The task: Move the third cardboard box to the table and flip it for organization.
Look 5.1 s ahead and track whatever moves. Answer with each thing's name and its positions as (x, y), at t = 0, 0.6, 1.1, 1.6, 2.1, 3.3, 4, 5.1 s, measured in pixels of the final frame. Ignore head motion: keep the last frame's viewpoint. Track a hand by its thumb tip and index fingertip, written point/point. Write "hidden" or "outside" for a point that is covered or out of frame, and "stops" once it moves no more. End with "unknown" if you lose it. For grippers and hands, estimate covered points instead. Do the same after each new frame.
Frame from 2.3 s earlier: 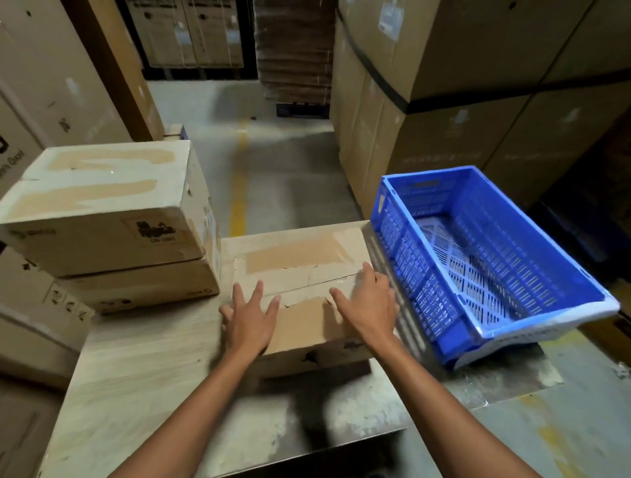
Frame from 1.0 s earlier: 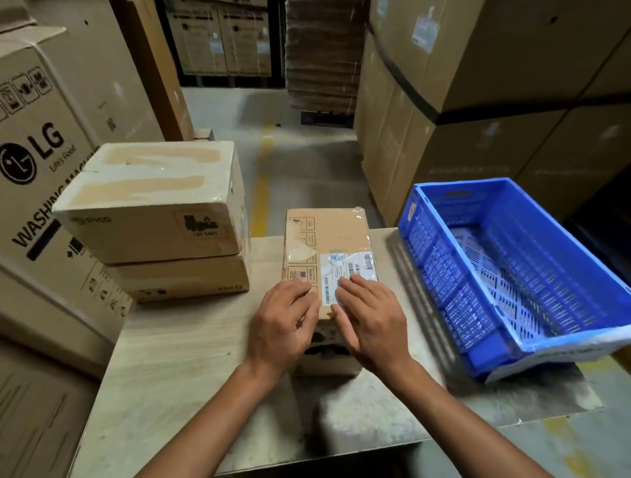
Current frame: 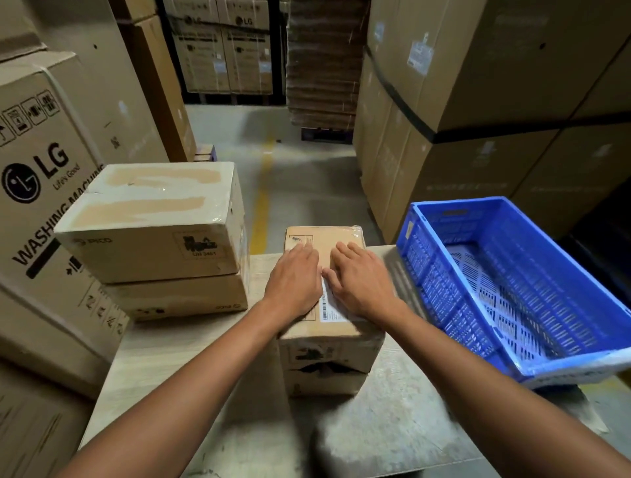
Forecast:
PICO cardboard box with white barcode labels: (328, 307) (328, 291) (332, 337) (333, 343) (336, 318) (337, 334) (333, 332) (327, 287)
left hand: (319, 266)/(314, 251) (274, 247)/(308, 258) (283, 315)/(303, 325) (279, 275)/(316, 293) (273, 251)/(303, 263) (335, 325)/(337, 314) (324, 283)/(327, 268) (305, 248)/(270, 254)
right hand: (324, 267)/(336, 268) (361, 257)/(355, 258) (391, 317)/(365, 346) (382, 285)/(353, 297) (400, 276)/(366, 280) (343, 320)/(343, 313) (332, 279)/(335, 279) (362, 263)/(365, 265)

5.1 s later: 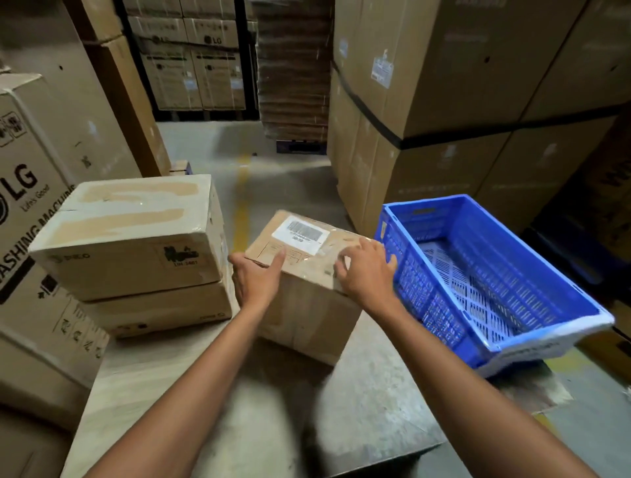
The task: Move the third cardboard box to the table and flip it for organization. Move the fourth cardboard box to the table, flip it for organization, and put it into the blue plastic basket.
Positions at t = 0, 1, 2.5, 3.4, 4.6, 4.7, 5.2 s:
PICO cardboard box with white barcode labels: (308, 286) (479, 144) (461, 210) (453, 219) stops
left hand: (284, 250)/(251, 258) (446, 74)/(420, 79) (465, 206)/(444, 197) outside outside outside outside
right hand: (338, 260)/(341, 262) (569, 67)/(572, 73) (479, 196)/(469, 190) outside outside outside outside

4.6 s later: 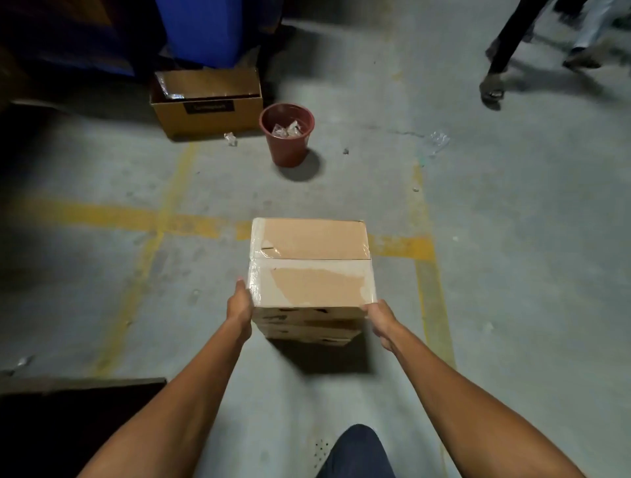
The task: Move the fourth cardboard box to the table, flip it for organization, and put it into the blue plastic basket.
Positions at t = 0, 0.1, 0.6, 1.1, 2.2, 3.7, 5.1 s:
PICO cardboard box with a torn hole: (312, 271) (311, 264) (290, 209) hidden hidden hidden hidden
left hand: (242, 280)/(251, 290) (239, 271)/(251, 281) (121, 154)/(131, 138) unknown
right hand: (362, 310)/(361, 305) (366, 305)/(365, 295) (392, 173)/(406, 153) unknown

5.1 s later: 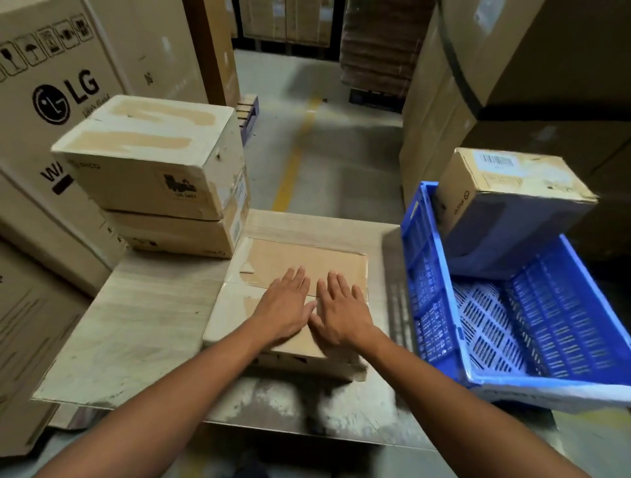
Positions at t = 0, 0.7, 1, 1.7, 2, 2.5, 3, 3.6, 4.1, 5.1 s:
PICO cardboard box with a torn hole: (294, 306) (295, 303) (293, 304) (294, 300) (295, 302) (293, 300) (288, 276) (278, 285) (280, 281) (290, 279)
left hand: (316, 297)/(309, 272) (262, 267)/(268, 251) (259, 265)/(267, 247) (281, 300)/(285, 274) (281, 301)/(281, 273) (247, 261)/(234, 247) (237, 280)/(210, 246) (244, 305)/(238, 276) (238, 281)/(246, 246) (319, 289)/(325, 262)
right hand: (309, 305)/(322, 277) (251, 293)/(270, 254) (255, 287)/(270, 262) (281, 305)/(295, 282) (283, 310)/(298, 286) (327, 273)/(363, 267) (338, 289)/(380, 276) (258, 309)/(262, 285) (241, 293)/(253, 246) (312, 301)/(333, 255)

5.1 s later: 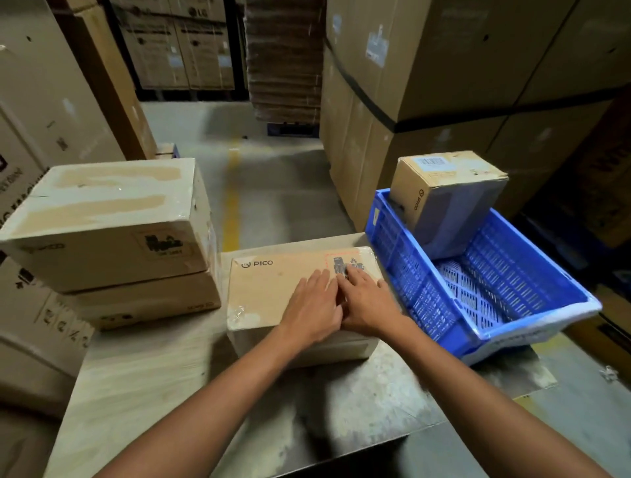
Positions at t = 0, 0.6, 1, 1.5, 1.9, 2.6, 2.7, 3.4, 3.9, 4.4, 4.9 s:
PICO cardboard box with a torn hole: (306, 304) (308, 305) (308, 307) (306, 294) (312, 318) (315, 320) (316, 321) (313, 316) (312, 317) (312, 316) (317, 316)
left hand: (340, 303)/(332, 278) (332, 329)/(323, 312) (307, 296)/(300, 275) (275, 292)/(237, 263) (262, 357)/(238, 314) (284, 374)/(278, 344) (281, 365)/(279, 342) (307, 322)/(306, 299) (338, 323)/(344, 295) (346, 295)/(342, 273) (313, 287)/(305, 271)
right hand: (334, 317)/(337, 270) (346, 345)/(346, 312) (348, 301)/(345, 292) (368, 290)/(379, 282) (373, 355)/(388, 324) (291, 382)/(293, 342) (290, 371)/(290, 337) (315, 331)/(316, 305) (346, 325)/(350, 301) (347, 293)/(347, 275) (320, 296)/(316, 280)

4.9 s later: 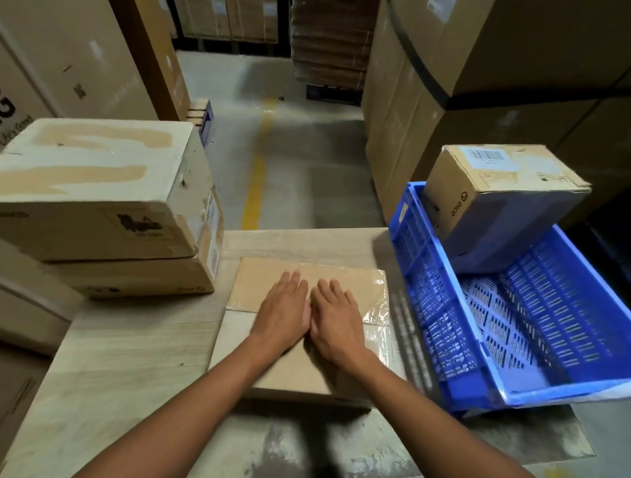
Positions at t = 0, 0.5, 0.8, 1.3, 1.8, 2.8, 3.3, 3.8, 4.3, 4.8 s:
PICO cardboard box with a torn hole: (308, 330) (304, 331) (304, 332) (300, 302) (301, 329) (306, 322) (308, 320) stops
left hand: (308, 296)/(303, 273) (273, 298)/(251, 269) (262, 296)/(252, 290) (194, 256)/(216, 261) (243, 327)/(249, 305) (304, 320)/(307, 315) (328, 344)/(330, 321) (362, 305)/(369, 277) (296, 285)/(282, 250) (256, 277)/(228, 247)
right hand: (313, 309)/(314, 286) (307, 314)/(317, 290) (352, 304)/(375, 299) (374, 306)/(396, 292) (282, 336)/(288, 314) (307, 325)/(315, 314) (340, 332)/(348, 315) (367, 295)/(376, 269) (370, 287)/(401, 266) (372, 304)/(420, 265)

